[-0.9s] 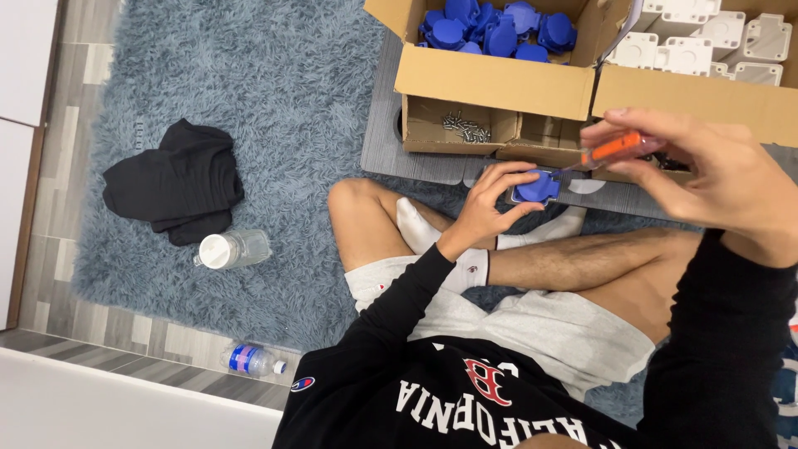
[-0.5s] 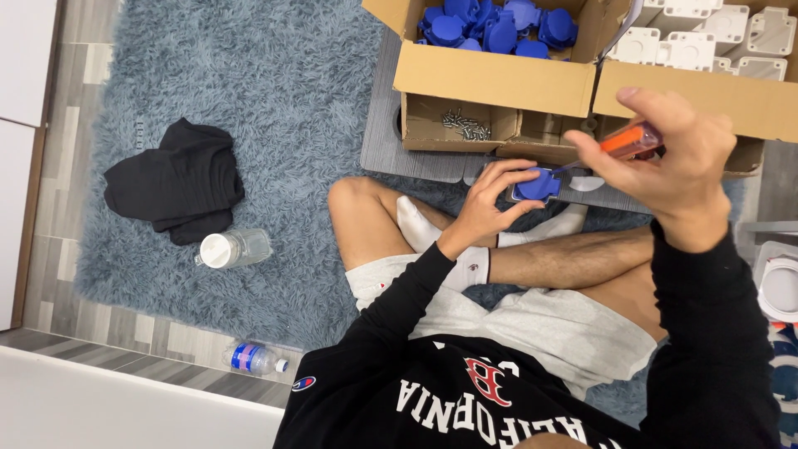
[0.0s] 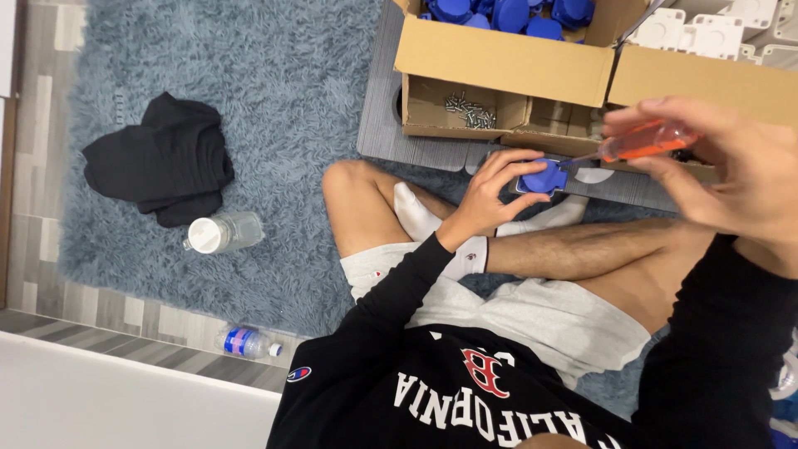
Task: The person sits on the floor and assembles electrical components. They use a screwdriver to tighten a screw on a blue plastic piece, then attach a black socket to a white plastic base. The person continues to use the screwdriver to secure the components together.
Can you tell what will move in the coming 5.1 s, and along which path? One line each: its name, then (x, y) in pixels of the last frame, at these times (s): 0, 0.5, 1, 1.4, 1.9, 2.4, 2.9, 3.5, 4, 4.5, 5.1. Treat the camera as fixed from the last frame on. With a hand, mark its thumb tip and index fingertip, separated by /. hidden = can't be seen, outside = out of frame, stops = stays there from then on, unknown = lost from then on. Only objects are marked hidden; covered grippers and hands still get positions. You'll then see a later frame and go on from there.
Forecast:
orange-handled screwdriver: (626, 146) (637, 147) (613, 150) (550, 138) (582, 143) (635, 169) (623, 196) (636, 199) (653, 202) (649, 214) (646, 218)
small metal screw: hidden hidden hidden hidden hidden (486, 128) (491, 165) hidden hidden hidden (509, 180)
left hand: (546, 199)/(544, 166) (549, 204)/(545, 171) (551, 216)/(547, 185) (554, 221)/(551, 190) (552, 208)/(548, 177) (499, 168)/(497, 138) (487, 171)/(494, 156) (486, 147)/(492, 141) (468, 95)/(482, 87) (500, 160)/(515, 157) (494, 180)/(507, 176)
right hand: (637, 159)/(645, 102) (611, 153)/(680, 87) (630, 160)/(668, 135) (546, 149)/(579, 137) (606, 151)/(649, 150) (685, 174)/(724, 178) (671, 202)/(708, 201) (688, 210)/(724, 206) (707, 212)/(742, 215) (701, 227)/(743, 221) (706, 233)/(734, 222)

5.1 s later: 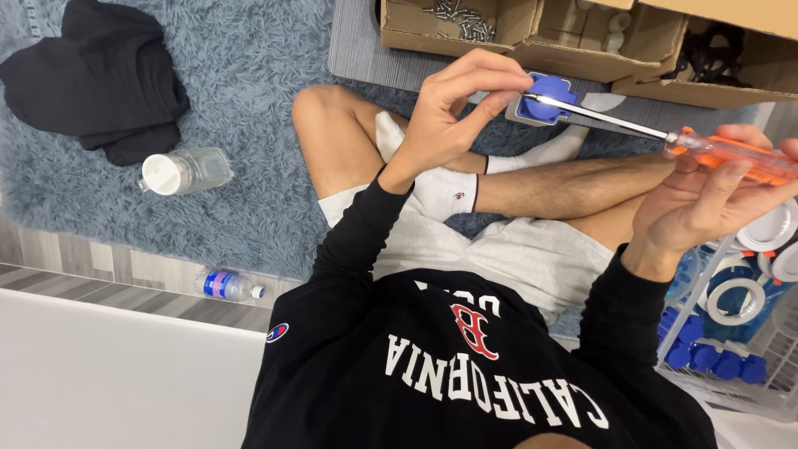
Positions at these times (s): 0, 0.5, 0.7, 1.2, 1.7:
orange-handled screwdriver: (677, 142) (672, 148) (663, 148) (669, 136) (663, 112)
small metal screw: (526, 95) (520, 101) (513, 104) (534, 142) (550, 121)
left hand: (513, 93)/(530, 86) (506, 100)/(521, 96) (503, 105)/(512, 100) (533, 137)/(541, 99) (545, 131)/(551, 95)
right hand: (747, 157)/(781, 145) (733, 167)/(784, 149) (726, 168)/(760, 150) (740, 131)/(722, 101) (703, 113)/(701, 74)

